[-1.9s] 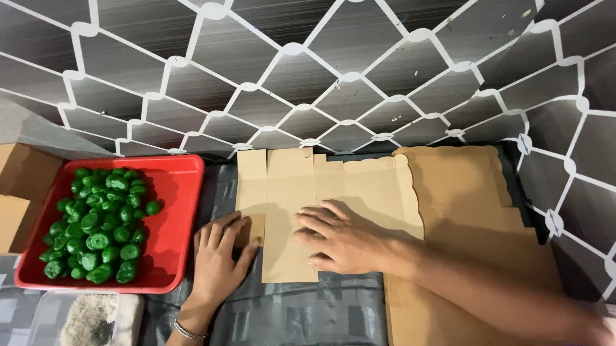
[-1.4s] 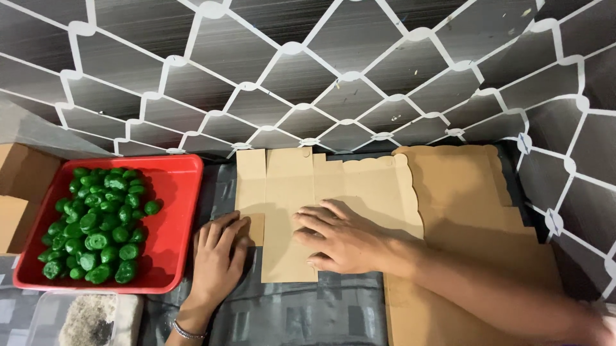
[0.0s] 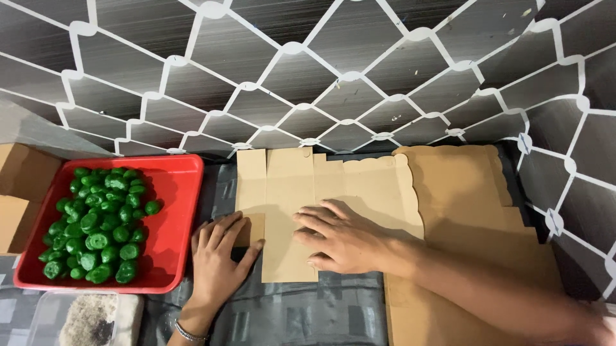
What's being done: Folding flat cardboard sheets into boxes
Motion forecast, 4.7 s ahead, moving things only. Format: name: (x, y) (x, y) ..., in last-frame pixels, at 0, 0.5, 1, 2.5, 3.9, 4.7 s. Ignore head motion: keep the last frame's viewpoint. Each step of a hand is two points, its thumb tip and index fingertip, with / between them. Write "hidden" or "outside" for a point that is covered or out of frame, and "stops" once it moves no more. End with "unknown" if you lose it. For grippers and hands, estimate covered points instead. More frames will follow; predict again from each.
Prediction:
left hand: (259, 243)/(245, 221) (232, 245)/(244, 218) (233, 248)/(244, 219) (243, 241)/(245, 221) (243, 243)/(248, 221) (254, 242)/(248, 222)

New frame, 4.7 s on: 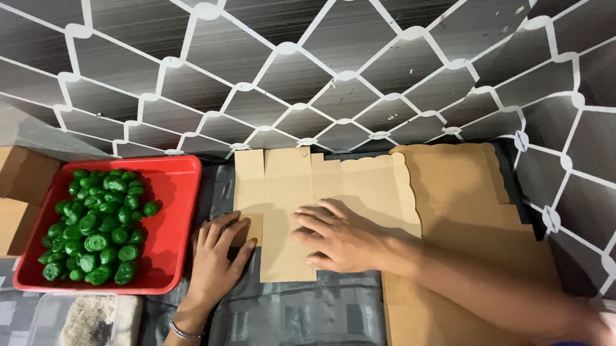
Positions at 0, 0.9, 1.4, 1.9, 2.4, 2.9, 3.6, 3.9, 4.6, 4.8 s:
left hand: (252, 242)/(246, 222) (238, 243)/(245, 221) (238, 244)/(246, 221) (231, 247)/(245, 222) (230, 248)/(246, 221) (251, 242)/(246, 222) (246, 240)/(247, 222) (238, 244)/(246, 222) (241, 240)/(246, 221) (246, 240)/(246, 222)

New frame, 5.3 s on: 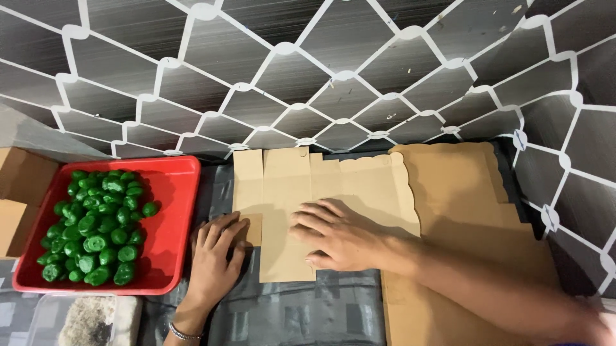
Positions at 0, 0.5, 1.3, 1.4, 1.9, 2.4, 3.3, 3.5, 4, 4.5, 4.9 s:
left hand: (239, 243)/(244, 222) (249, 241)/(245, 222) (232, 245)/(244, 222) (235, 243)/(244, 221) (248, 242)/(244, 222) (247, 241)/(244, 223) (232, 246)/(244, 221) (250, 242)/(245, 222) (252, 242)/(246, 221) (244, 244)/(245, 221) (253, 243)/(246, 222)
right hand: (305, 260)/(291, 234) (304, 258)/(287, 231) (306, 260)/(292, 231) (304, 259)/(288, 227) (306, 260)/(291, 235) (305, 260)/(291, 234) (313, 285)/(306, 285) (309, 285)/(301, 286) (309, 277)/(298, 275) (311, 279)/(296, 276) (305, 274)/(291, 272)

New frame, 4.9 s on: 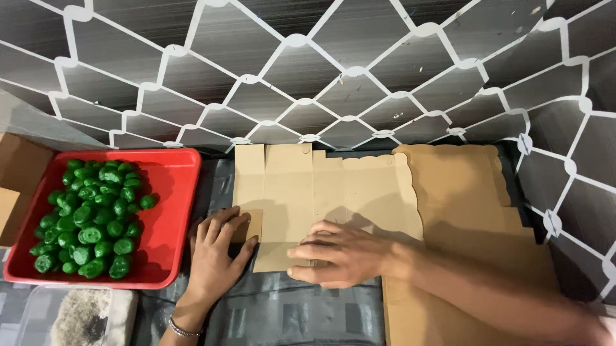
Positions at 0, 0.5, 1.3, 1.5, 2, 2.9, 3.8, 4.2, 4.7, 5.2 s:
left hand: (253, 239)/(246, 218) (257, 239)/(247, 217) (224, 248)/(245, 218) (221, 245)/(245, 217) (246, 239)/(246, 218) (228, 246)/(245, 218) (232, 244)/(246, 218) (233, 247)/(246, 218) (253, 241)/(246, 218) (251, 239)/(247, 218)
right hand: (306, 273)/(293, 270) (310, 269)/(291, 265) (312, 260)/(296, 258) (312, 254)/(296, 253) (313, 251)/(296, 249) (313, 248)/(295, 241) (309, 257)/(295, 242) (313, 259)/(295, 241) (304, 238)/(294, 218) (307, 238)/(292, 212)

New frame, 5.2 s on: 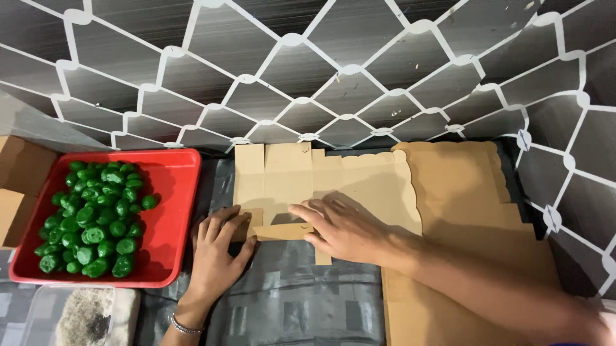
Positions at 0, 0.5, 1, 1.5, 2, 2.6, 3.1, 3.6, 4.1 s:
left hand: (252, 237)/(247, 216) (250, 237)/(247, 216) (245, 241)/(246, 217) (223, 244)/(245, 215) (254, 240)/(247, 217) (260, 240)/(250, 217) (236, 246)/(247, 217) (232, 243)/(245, 217) (242, 242)/(248, 218)
right hand: (306, 235)/(292, 210) (310, 232)/(295, 201) (331, 226)/(305, 230) (322, 230)/(297, 235) (311, 253)/(288, 241) stops

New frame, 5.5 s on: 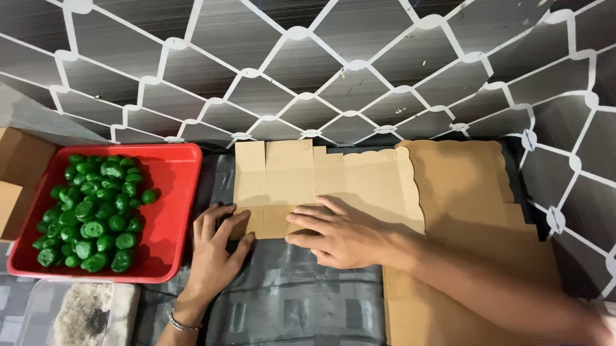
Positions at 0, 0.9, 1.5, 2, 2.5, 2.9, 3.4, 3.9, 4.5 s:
left hand: (249, 235)/(246, 214) (227, 240)/(236, 208) (250, 235)/(236, 203) (246, 232)/(243, 212) (257, 235)/(243, 212) (262, 237)/(245, 213) (247, 237)/(244, 212) (247, 234)/(235, 205) (226, 243)/(237, 207)

